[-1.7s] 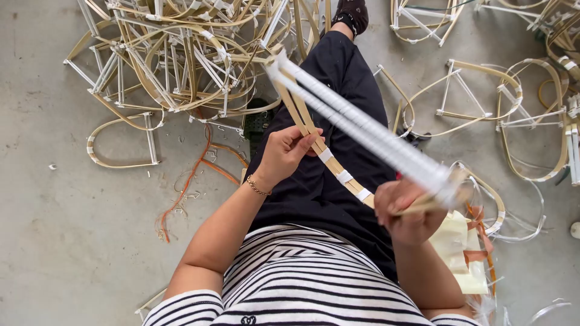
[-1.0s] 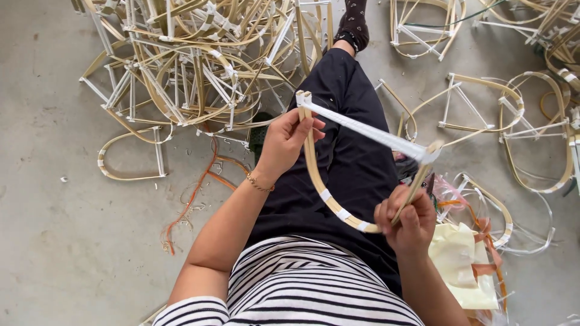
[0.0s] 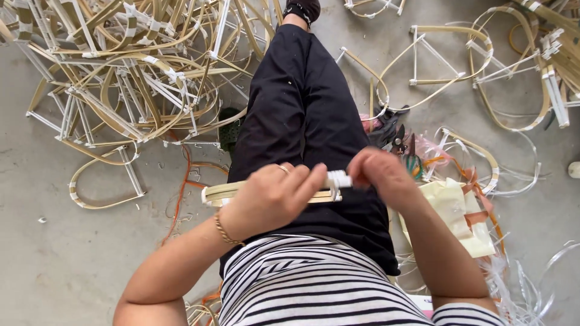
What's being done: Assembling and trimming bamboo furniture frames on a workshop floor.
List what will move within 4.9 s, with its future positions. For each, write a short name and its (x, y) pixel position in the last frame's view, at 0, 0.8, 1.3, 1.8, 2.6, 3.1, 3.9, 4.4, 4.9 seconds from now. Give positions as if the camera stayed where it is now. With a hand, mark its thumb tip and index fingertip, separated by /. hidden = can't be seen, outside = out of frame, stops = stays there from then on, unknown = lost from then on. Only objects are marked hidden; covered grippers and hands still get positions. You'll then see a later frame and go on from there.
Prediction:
U-shaped bamboo frame with white crossbar: (272, 190) (275, 206) (300, 179) (241, 131) (269, 226) (271, 245) (274, 170) (288, 230) (269, 221)
red-handled pruning shears: (397, 145) (397, 145) (397, 145) (394, 165) (362, 169) (343, 180) (362, 128) (356, 115) (356, 174)
left hand: (307, 187)/(320, 161) (337, 234)/(333, 219) (331, 185)/(344, 170) (246, 93)/(252, 83) (311, 158)/(323, 155) (306, 175)/(317, 174) (251, 106)/(254, 88) (320, 176)/(324, 181) (302, 157)/(302, 172)
right hand: (372, 152)/(360, 162) (347, 225)/(362, 241) (373, 163)/(362, 171) (370, 180)/(406, 183) (367, 220)/(353, 173) (356, 227)/(345, 180) (347, 183)/(345, 160) (345, 171)/(342, 140) (379, 201)/(372, 169)

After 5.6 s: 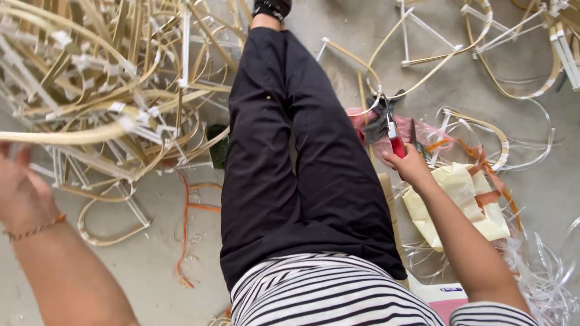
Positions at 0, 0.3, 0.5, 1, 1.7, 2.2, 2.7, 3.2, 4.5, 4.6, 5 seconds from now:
U-shaped bamboo frame with white crossbar: (351, 75) (351, 75) (351, 75) (327, 58) (306, 99) (268, 131) (271, 140) (264, 146) (371, 160) (370, 156) (372, 170)
left hand: (5, 149)/(9, 132) (251, 153)/(226, 128) (265, 151)/(246, 126) (268, 149)/(254, 128) (278, 150)/(272, 138) (275, 146)/(272, 135) (261, 165)/(259, 156) (269, 168)/(268, 157) (293, 243)/(280, 223) (296, 240)/(283, 220) (307, 178)/(313, 160)
right hand: (384, 155)/(393, 152) (381, 149)/(410, 148) (366, 124)/(389, 105) (341, 94)/(343, 87) (315, 180)/(328, 154) (296, 211)/(300, 200) (294, 203)/(311, 173) (287, 216)/(303, 187) (331, 172)/(324, 152) (333, 169)/(326, 150) (326, 147)/(317, 135)

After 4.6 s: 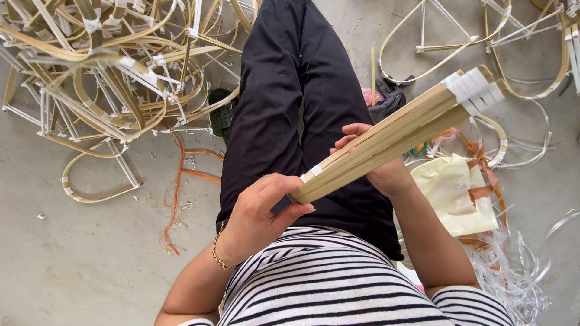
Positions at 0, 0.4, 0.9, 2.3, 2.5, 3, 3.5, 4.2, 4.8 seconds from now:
U-shaped bamboo frame with white crossbar: (394, 138) (387, 156) (341, 101) (346, 92) (336, 87) (365, 83) (381, 104) (353, 91) (291, 76)
gray work glove: (388, 100) (388, 100) (392, 100) (306, 119) (344, 35) (333, 107) (329, 97) (326, 101) (382, 109)
left hand: (312, 211)/(303, 188) (321, 157)/(328, 141) (316, 130)/(323, 122) (305, 144)/(314, 123) (308, 153)/(319, 133) (281, 131)/(293, 107) (318, 145)/(323, 122) (320, 149)/(331, 137) (298, 144)/(314, 134)
right hand: (351, 148)/(346, 129) (344, 128)/(335, 115) (401, 106)/(399, 102) (313, 105)/(338, 59) (352, 41)/(371, 21) (340, 111)/(336, 119) (325, 105)/(334, 79) (337, 93)/(342, 71) (379, 95)/(380, 81)

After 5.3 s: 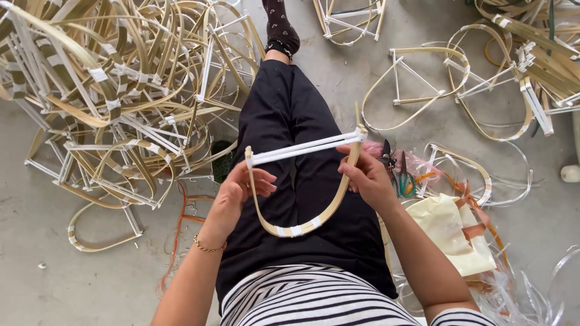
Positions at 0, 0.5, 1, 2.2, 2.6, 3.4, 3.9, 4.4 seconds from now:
U-shaped bamboo frame with white crossbar: (301, 181) (267, 168) hidden hidden hidden hidden hidden hidden
U-shaped bamboo frame with white crossbar: (399, 96) (399, 96) (403, 100) (313, 139) (316, 157) (277, 195) (305, 199) (338, 205)
left hand: (237, 183)/(262, 164) (212, 158)/(223, 158) (255, 159)/(238, 135) (221, 168)/(242, 194) (204, 198)/(239, 172) (220, 180)/(221, 160) (230, 197)/(219, 177) (305, 251)/(290, 210)
right hand: (345, 166)/(339, 150) (342, 182)/(340, 153) (366, 147)/(375, 135) (341, 184)/(342, 156) (336, 199)/(340, 172) (326, 239)/(323, 210) (345, 204)/(343, 181) (355, 196)/(348, 175)

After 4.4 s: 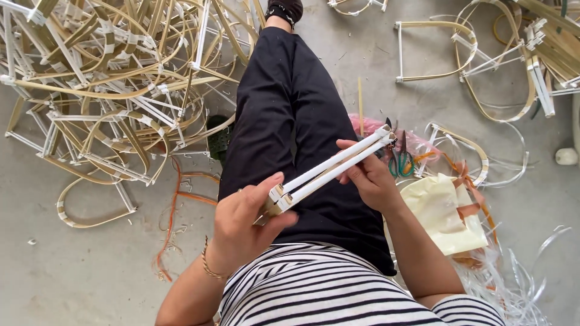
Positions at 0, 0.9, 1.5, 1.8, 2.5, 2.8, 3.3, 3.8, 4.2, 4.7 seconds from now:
U-shaped bamboo frame with white crossbar: (328, 172) (271, 140) (266, 171) (249, 206) (254, 225) (259, 160) (264, 179) (264, 226) (259, 224) (108, 35)
red-handled pruning shears: (388, 140) (379, 143) (356, 135) (327, 137) (311, 160) (327, 105) (332, 108) (344, 136) (326, 158) (398, 137)
left hand: (295, 216)/(278, 176) (293, 121)/(295, 137) (290, 135)/(297, 143) (272, 142)/(278, 151) (281, 157)/(279, 162) (227, 131)/(207, 93) (287, 155)/(298, 145) (291, 152)/(284, 158) (289, 155)/(292, 158) (69, 69)/(87, 74)
right hand: (346, 165)/(340, 144) (387, 157)/(394, 146) (380, 137)/(375, 122) (339, 169)/(351, 117) (338, 176)/(332, 156) (318, 155)/(320, 133) (325, 161)/(320, 142) (357, 175)/(348, 157) (340, 202)/(337, 188) (385, 158)/(396, 155)

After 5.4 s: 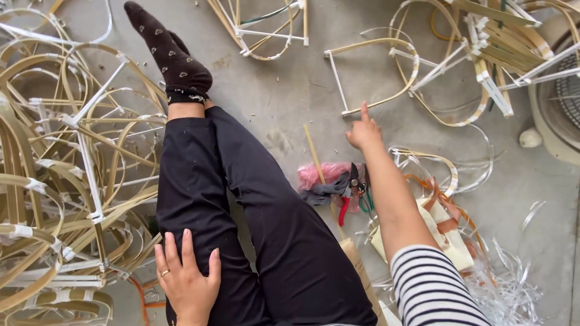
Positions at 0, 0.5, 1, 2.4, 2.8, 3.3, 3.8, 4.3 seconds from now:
U-shaped bamboo frame with white crossbar: (373, 75) (304, 159) (197, 312) (230, 214) (261, 218) (262, 234) (240, 251) (244, 261)
gray work glove: (326, 189) (326, 189) hidden (326, 180) (216, 266) (227, 260) (207, 263) (224, 171)
left hand: (215, 250)/(187, 231) (240, 251)/(197, 221) (179, 294)/(196, 266) (229, 281)/(231, 243) (237, 295)/(243, 264) (229, 321)/(232, 272) outside/(230, 290) outside/(239, 300)
right hand: (347, 135)/(353, 128) (371, 183)/(370, 174) outside (335, 174)/(326, 166) (223, 247)/(232, 192) (218, 229)/(246, 175) (217, 255)/(219, 225) (230, 197)/(240, 181)

